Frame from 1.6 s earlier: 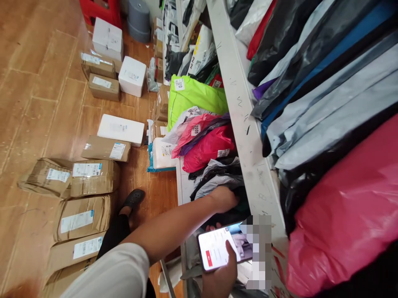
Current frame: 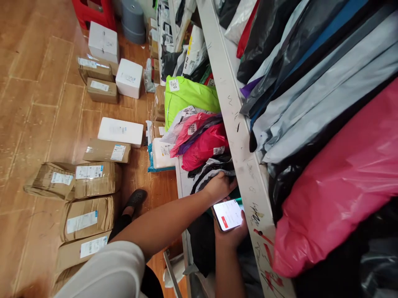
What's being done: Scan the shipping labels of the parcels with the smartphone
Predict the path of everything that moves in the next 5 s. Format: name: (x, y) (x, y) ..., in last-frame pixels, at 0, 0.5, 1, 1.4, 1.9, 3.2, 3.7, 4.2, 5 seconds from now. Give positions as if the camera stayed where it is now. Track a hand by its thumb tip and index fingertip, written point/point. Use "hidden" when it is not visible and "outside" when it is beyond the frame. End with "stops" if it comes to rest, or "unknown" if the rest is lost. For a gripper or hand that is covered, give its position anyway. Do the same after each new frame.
smartphone: hidden hidden (214, 226) (203, 223) (202, 224) (210, 222) (208, 223) (183, 238) (190, 265)
black plastic parcel: (213, 168) (217, 166) (203, 175) (193, 177) (190, 175) hidden hidden (190, 174) (190, 182)
green plastic parcel: hidden hidden hidden (234, 215) (234, 215) (234, 215) (234, 215) (234, 215) (233, 205)
left hand: (226, 188)/(228, 185) (201, 179)/(200, 176) (210, 184)/(216, 183) (211, 189)/(215, 178) (206, 183)/(212, 172) unknown

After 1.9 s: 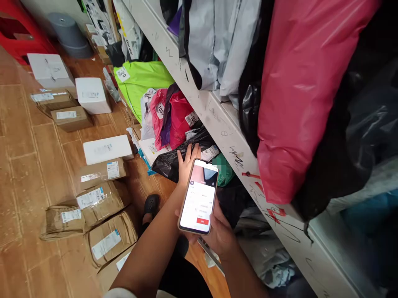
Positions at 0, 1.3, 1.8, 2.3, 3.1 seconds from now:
smartphone: (198, 197) (207, 192) (206, 194) (182, 217) (190, 238)
right hand: (209, 212)/(207, 183) (209, 204)/(216, 180) (203, 217)/(215, 182) (183, 248)/(186, 200) (217, 292)/(193, 205)

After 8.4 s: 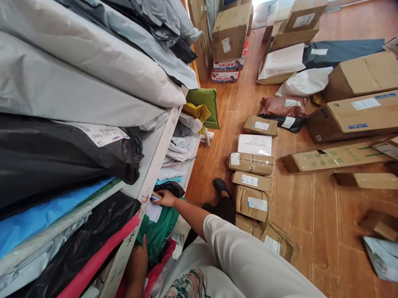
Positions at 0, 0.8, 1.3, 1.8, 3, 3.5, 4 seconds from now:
smartphone: (155, 197) (167, 221) (173, 216) (175, 214) (168, 231) (160, 239) (161, 241)
green plastic parcel: (158, 229) (162, 232) (159, 228) hidden hidden (165, 221) hidden
left hand: (141, 236)/(144, 240) (151, 207)/(150, 200) (150, 206)/(144, 196) unknown
right hand: (151, 198)/(151, 195) (165, 223)/(169, 216) (173, 215)/(173, 208) (174, 216)/(171, 203) (166, 231)/(169, 224) (168, 227)/(160, 228) (169, 229)/(161, 229)

